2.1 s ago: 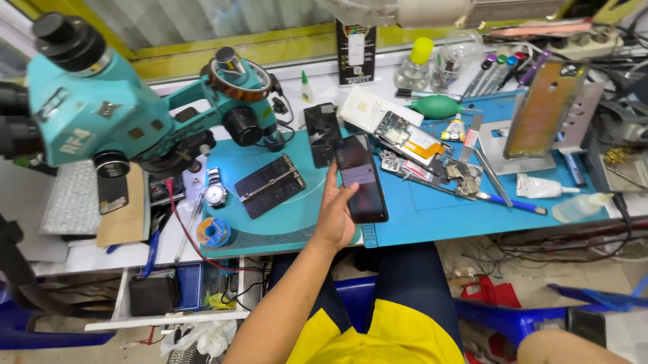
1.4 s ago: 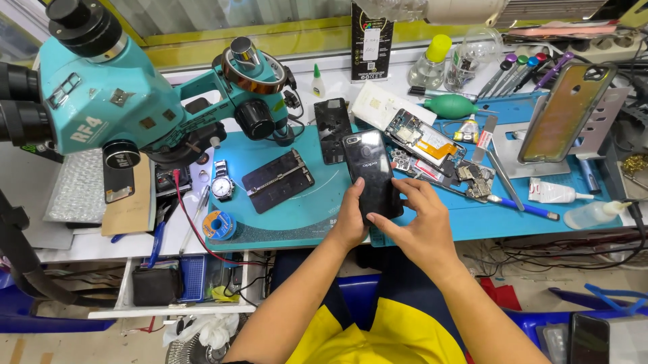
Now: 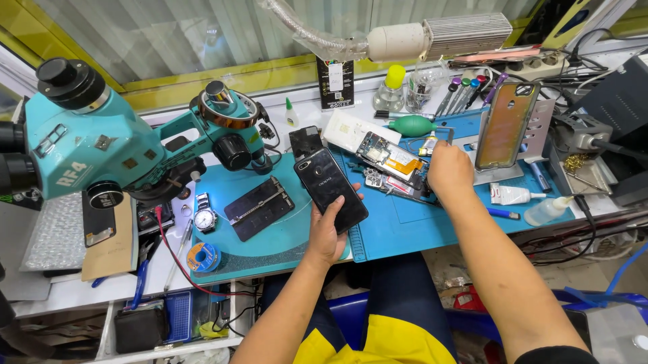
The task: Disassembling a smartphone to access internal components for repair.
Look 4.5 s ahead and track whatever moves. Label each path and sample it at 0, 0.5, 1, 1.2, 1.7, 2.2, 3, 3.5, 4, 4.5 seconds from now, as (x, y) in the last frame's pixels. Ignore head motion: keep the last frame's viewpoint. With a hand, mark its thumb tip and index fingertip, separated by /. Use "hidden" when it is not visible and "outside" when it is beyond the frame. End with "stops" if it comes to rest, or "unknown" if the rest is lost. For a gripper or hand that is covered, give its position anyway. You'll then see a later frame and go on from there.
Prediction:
flat metal pry tool with red-white label: (450, 139) (437, 137) (397, 180) (398, 181) (389, 203) (392, 198) (389, 210) (401, 201) (401, 205) (425, 223)
left hand: (343, 197)/(337, 184) (341, 188)/(340, 178) (341, 184)/(347, 181) (342, 183)/(347, 180) (344, 182)/(349, 181) (339, 183)/(345, 181) (345, 187)/(349, 187) (338, 184)/(346, 187) stops
right hand: (444, 161)/(445, 154) (441, 161)/(449, 143) (373, 194)/(383, 188) (373, 194)/(384, 188) (375, 199)/(380, 209) (369, 200)/(372, 201) (373, 205)/(387, 220) (372, 209)/(386, 208) (371, 204)/(385, 204) (395, 203)/(411, 209)

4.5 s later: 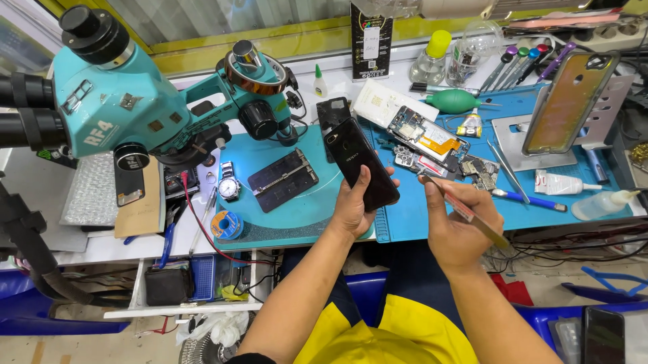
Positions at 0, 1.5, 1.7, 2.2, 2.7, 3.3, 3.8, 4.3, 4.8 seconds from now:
black Oppo smartphone: (361, 165) (367, 166) (368, 168) (378, 168) (383, 171) (375, 178) (370, 171) stops
flat metal pry tool with red-white label: (462, 209) (485, 202) (479, 203) (433, 212) (435, 218) (437, 222) (463, 194) (466, 205) (469, 209)
left hand: (365, 160)/(376, 165) (349, 165)/(379, 153) (379, 169)/(344, 140) (398, 178)/(355, 148) (407, 183)/(364, 143) (369, 158)/(401, 146) (351, 156)/(376, 150) (380, 167)/(378, 155) (380, 165)/(378, 159)
right hand: (429, 185)/(446, 193) (444, 183)/(450, 183) (454, 197)/(435, 191) (406, 201)/(403, 188) (404, 204)/(403, 194) (424, 208)/(400, 194) (440, 187)/(444, 182) (429, 199)/(443, 189) (429, 202)/(445, 201)

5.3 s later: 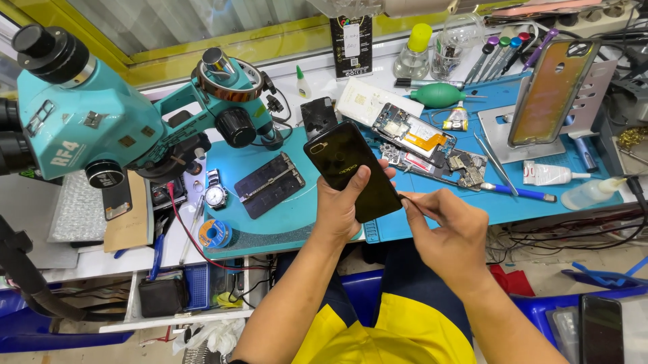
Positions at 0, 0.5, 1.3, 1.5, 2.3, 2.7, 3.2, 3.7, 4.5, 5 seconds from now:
black Oppo smartphone: (353, 172) (351, 169) (349, 168) (352, 166) (356, 164) (357, 165) (353, 167) (332, 157) (361, 172) (361, 172)
flat metal pry tool with red-white label: (425, 208) (435, 183) (434, 201) (439, 192) (436, 207) (439, 204) (434, 202) (404, 201) (383, 233) (383, 233)
left hand: (369, 166)/(368, 156) (360, 157)/(360, 156) (348, 152)/(350, 153) (351, 151)/(353, 152) (354, 145)/(356, 143) (353, 150)/(361, 149) (319, 159)/(371, 153) (292, 146)/(337, 133) (317, 137)/(379, 157) (321, 138)/(380, 157)
right hand: (403, 200)/(415, 210) (398, 193)/(417, 192) (389, 199)/(406, 204) (397, 191)/(415, 194) (394, 195)/(412, 203) (403, 190)/(419, 199) (401, 190)/(415, 194) (395, 210)/(418, 195) (375, 207)/(374, 202) (369, 207)/(374, 201)

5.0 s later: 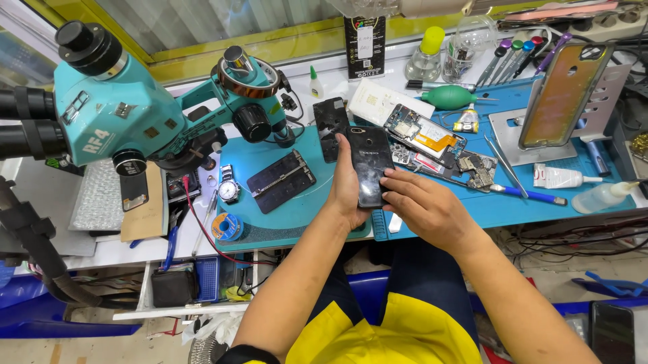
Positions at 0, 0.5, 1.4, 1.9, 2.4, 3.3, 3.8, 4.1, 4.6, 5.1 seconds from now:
left hand: (333, 134)/(390, 154) (326, 130)/(389, 160) (320, 136)/(385, 163) (395, 215)/(376, 157) (398, 204)/(350, 134) (409, 206)/(357, 136) (408, 213)/(362, 140) (406, 213)/(363, 146) (404, 205)/(359, 145) (397, 210)/(360, 154)
right hand: (379, 201)/(384, 195) (378, 208)/(367, 199) (391, 195)/(384, 189) (403, 200)/(391, 194) (384, 189)/(382, 171) (381, 179)/(380, 162) (388, 172)/(383, 177) (384, 176)/(380, 170) (373, 178)/(374, 159) (380, 172)/(376, 176)

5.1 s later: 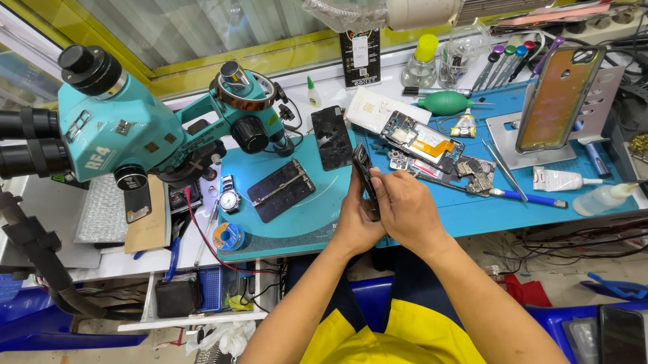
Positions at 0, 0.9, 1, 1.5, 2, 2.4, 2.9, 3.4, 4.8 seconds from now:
left hand: (395, 216)/(357, 161) (405, 216)/(382, 161) (404, 217)/(379, 160) (408, 219)/(388, 173) (408, 219)/(389, 175) (398, 222)/(388, 180) (365, 192)/(357, 166) (360, 183)/(364, 165) (390, 185)/(361, 173)
right hand: (376, 180)/(373, 183) (361, 186)/(371, 158) (363, 185)/(369, 162) (383, 174)/(382, 183) (390, 170)/(384, 182) (391, 168)/(384, 180) (365, 210)/(363, 180) (399, 207)/(373, 197) (396, 205)/(398, 190)

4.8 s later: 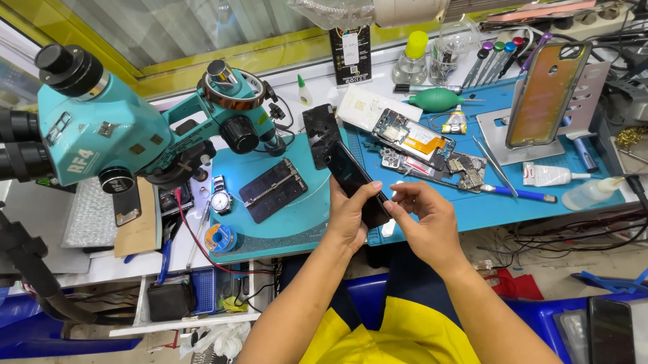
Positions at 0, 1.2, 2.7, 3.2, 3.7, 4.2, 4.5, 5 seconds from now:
black Oppo smartphone: (357, 185) (345, 174) (362, 179) (365, 183) (366, 186) (372, 191) stops
flat metal pry tool with red-white label: (390, 224) (413, 183) (405, 198) (406, 196) (406, 195) (419, 187) (411, 205) (419, 189)
left hand: (382, 183)/(353, 172) (376, 174)/(337, 154) (397, 216)/(357, 156) (402, 219)/(361, 156) (401, 218)/(363, 158) (405, 217)/(372, 161) (401, 218)/(371, 160) (406, 223)/(374, 160)
right hand: (388, 203)/(390, 188) (396, 190)/(407, 183) (389, 191)/(394, 193) (392, 187)/(393, 190) (390, 183)/(393, 188) (396, 179)/(401, 179) (393, 184)/(389, 187) (400, 171)/(402, 175)

